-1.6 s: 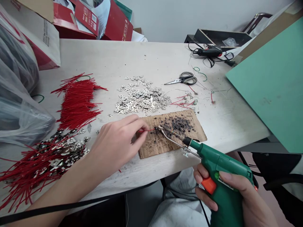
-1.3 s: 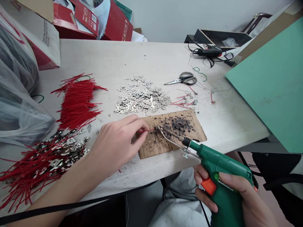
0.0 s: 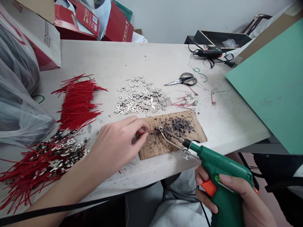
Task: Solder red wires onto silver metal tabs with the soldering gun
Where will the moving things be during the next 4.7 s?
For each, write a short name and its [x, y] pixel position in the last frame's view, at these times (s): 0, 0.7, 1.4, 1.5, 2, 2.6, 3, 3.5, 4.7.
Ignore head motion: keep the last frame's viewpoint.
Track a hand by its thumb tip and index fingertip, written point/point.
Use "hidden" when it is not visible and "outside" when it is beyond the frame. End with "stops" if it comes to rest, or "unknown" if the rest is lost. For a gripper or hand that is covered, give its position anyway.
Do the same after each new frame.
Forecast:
green soldering gun: [222, 175] [231, 175] [221, 170] [221, 170] [223, 168] [232, 169] [238, 169] [232, 168] hidden
short red wire: [151, 131] [148, 134] [149, 134] [149, 134] [148, 135] [151, 139] [151, 140] [151, 137] [153, 133]
left hand: [143, 132]/[146, 133] [142, 136]/[139, 136] [139, 138]/[136, 141] [138, 138]/[136, 141] [134, 139]/[134, 142] [138, 141]/[140, 144] [138, 141]/[141, 144] [140, 139]/[140, 144] [143, 134]/[150, 135]
right hand: [217, 168]/[207, 173] [227, 170]/[222, 174] [214, 168]/[202, 165] [213, 165]/[203, 163] [216, 164]/[204, 166] unknown

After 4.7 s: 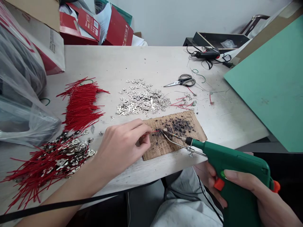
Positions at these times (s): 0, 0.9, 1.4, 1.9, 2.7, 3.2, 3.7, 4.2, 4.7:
green soldering gun: hidden [230, 167] [230, 167] [230, 167] [230, 167] [230, 167] [229, 167] [239, 166] [234, 167]
left hand: [143, 134]/[150, 134] [145, 134]/[153, 134] [144, 134]/[150, 134] [145, 135]/[151, 135] [146, 134]/[151, 135] [150, 134]/[151, 136] stops

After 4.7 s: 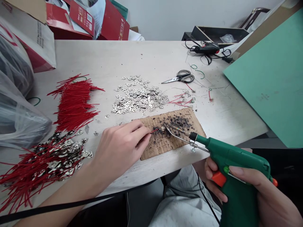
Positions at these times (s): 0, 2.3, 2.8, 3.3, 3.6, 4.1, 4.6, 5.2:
green soldering gun: [234, 165] [246, 142] [222, 89] [189, 79] [190, 80] [193, 77] stops
short red wire: [153, 132] [148, 136] [148, 136] [148, 136] [148, 136] [148, 136] [152, 134] [153, 132]
left hand: [148, 134]/[149, 134] [134, 119]/[134, 116] [121, 128]/[126, 123] [142, 134]/[142, 133] [139, 133]/[142, 132] [137, 95]/[141, 97] [147, 133]/[142, 135] [143, 133]/[143, 138]
right hand: [231, 162]/[215, 162] [242, 149]/[241, 136] [214, 89]/[208, 87] [189, 79]/[182, 81] [190, 80]/[185, 80] [193, 77]/[189, 75] stops

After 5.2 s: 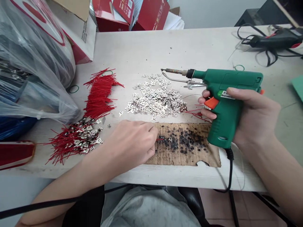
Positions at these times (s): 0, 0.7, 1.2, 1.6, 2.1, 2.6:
left hand: [148, 138]/[147, 143] [147, 138]/[146, 142] [146, 141]/[146, 147] [148, 138]/[156, 143] stops
right hand: [224, 90]/[218, 88] [223, 90]/[212, 84] [222, 90]/[212, 85] [223, 90]/[215, 89] [222, 91]/[215, 94] [221, 92]/[213, 89]

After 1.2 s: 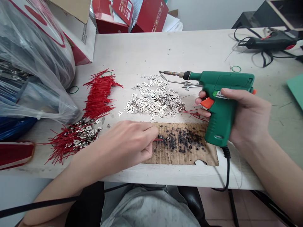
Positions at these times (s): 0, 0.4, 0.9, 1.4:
left hand: [144, 141]/[145, 146] [146, 138]/[154, 142] stops
right hand: [218, 91]/[208, 86] [219, 90]/[211, 89] [217, 91]/[211, 94] [217, 92]/[209, 90]

